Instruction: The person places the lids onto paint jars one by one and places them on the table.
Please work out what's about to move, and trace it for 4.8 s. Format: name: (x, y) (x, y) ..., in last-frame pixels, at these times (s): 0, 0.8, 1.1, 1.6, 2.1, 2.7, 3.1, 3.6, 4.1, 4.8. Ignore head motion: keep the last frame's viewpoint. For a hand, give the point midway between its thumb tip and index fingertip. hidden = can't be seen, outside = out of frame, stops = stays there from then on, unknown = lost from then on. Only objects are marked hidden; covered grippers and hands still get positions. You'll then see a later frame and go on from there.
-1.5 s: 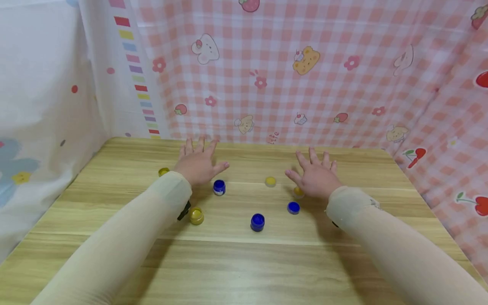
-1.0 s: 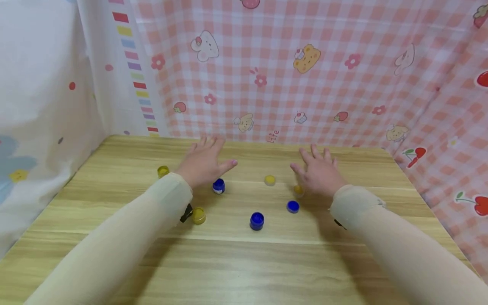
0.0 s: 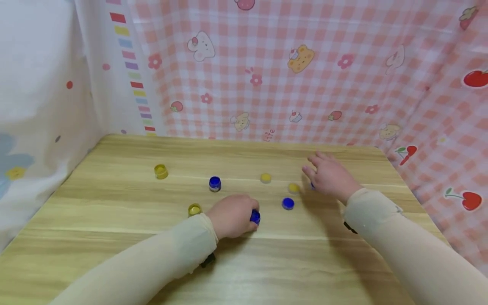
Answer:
blue paint jar: (255, 218) (255, 218) (255, 218) (254, 219) (250, 204) (249, 197) stops
blue jar lid: (313, 186) (315, 184) (314, 182) (300, 180) (282, 184) (260, 193) (258, 194) stops
left hand: (256, 217) (255, 219) (255, 219) (254, 219) (254, 207) (253, 200) stops
right hand: (301, 163) (312, 185) (307, 183) (293, 181) (275, 186) (256, 195) (253, 196) (253, 195) (250, 194) (250, 192)

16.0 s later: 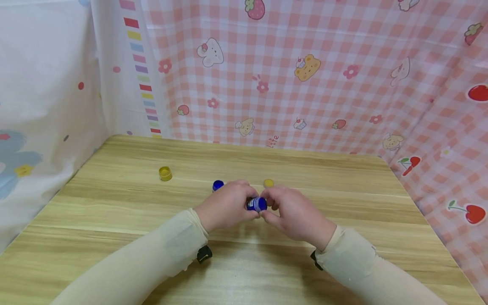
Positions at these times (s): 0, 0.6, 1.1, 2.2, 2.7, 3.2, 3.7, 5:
blue paint jar: (253, 204) (252, 203) (246, 200) (187, 186) (164, 188) (154, 195) (153, 195) hidden
blue jar lid: (262, 204) (261, 203) (253, 198) (191, 182) (165, 185) (154, 191) (152, 190) hidden
left hand: (258, 207) (256, 207) (250, 203) (195, 188) (173, 188) (163, 195) (160, 195) (180, 194)
right hand: (258, 207) (257, 206) (259, 199) (293, 177) (306, 173) (310, 172) (312, 173) unknown

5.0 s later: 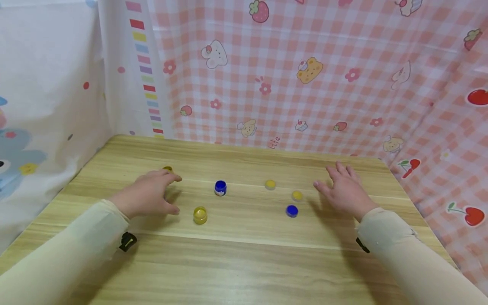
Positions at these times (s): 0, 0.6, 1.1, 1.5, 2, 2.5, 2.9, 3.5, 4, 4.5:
left hand: (183, 194) (204, 209) (204, 217) stops

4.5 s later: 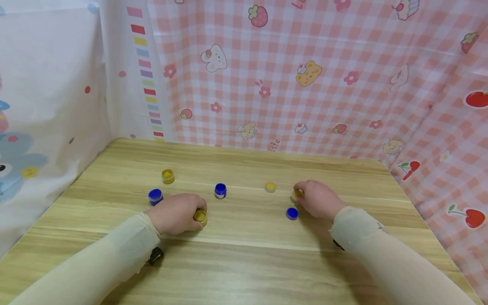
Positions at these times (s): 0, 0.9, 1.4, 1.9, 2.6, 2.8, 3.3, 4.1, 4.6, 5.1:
yellow paint jar: (200, 218) (211, 212) (220, 209) (229, 209) (238, 208) stops
yellow jar lid: (298, 193) (291, 188) (278, 192) (263, 198) (253, 202) (251, 205) stops
left hand: (204, 219) (216, 215) (224, 213) (232, 215) (238, 213) stops
right hand: (292, 193) (284, 188) (273, 190) (258, 199) (248, 204) (247, 205) (245, 208) stops

